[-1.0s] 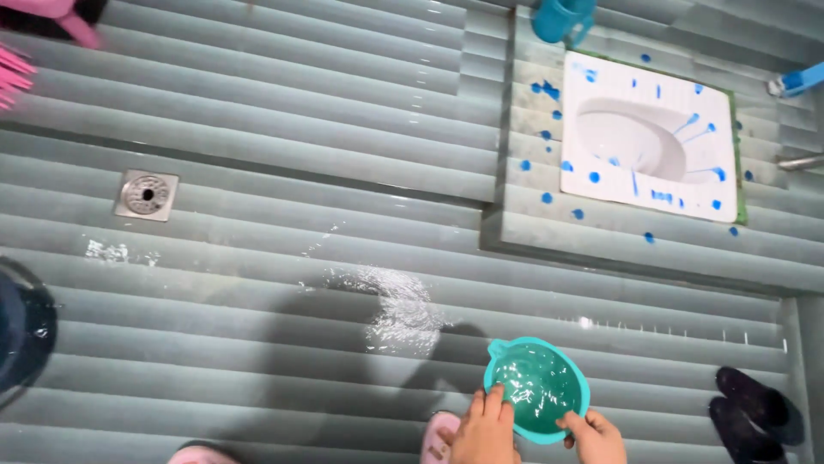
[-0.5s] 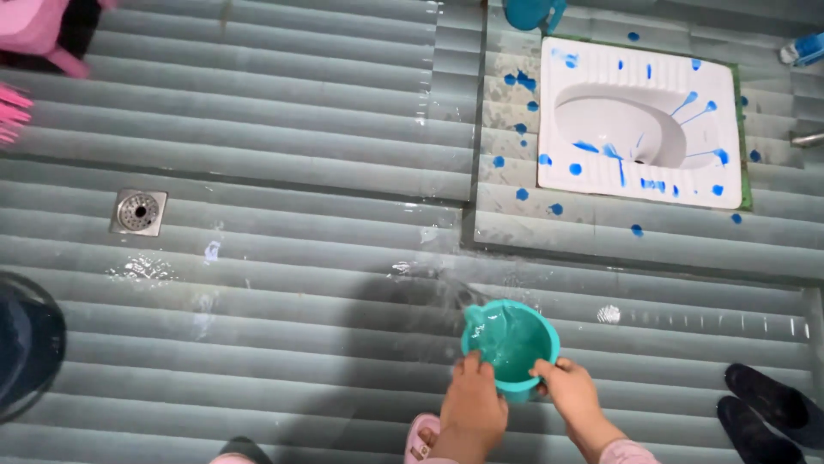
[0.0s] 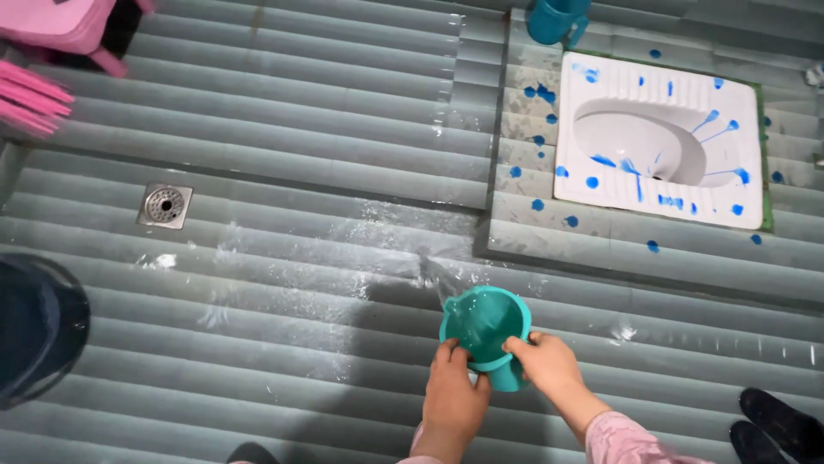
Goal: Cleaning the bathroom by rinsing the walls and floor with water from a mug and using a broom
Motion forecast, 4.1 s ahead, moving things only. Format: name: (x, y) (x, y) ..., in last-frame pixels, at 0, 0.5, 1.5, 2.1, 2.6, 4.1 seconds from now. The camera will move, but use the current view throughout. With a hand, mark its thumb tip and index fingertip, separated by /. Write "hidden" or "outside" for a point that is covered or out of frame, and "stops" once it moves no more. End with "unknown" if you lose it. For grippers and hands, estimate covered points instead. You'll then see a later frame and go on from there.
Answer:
teal plastic mug with spout: (487, 334) (401, 363) (190, 379) (44, 359) outside hidden
left hand: (481, 374)/(470, 364) (403, 398)/(391, 389) (188, 398)/(193, 392) (65, 393)/(88, 391) outside (508, 435)/(506, 428)
right hand: (507, 346)/(519, 361) (411, 361)/(430, 379) (154, 375)/(192, 361) outside outside outside

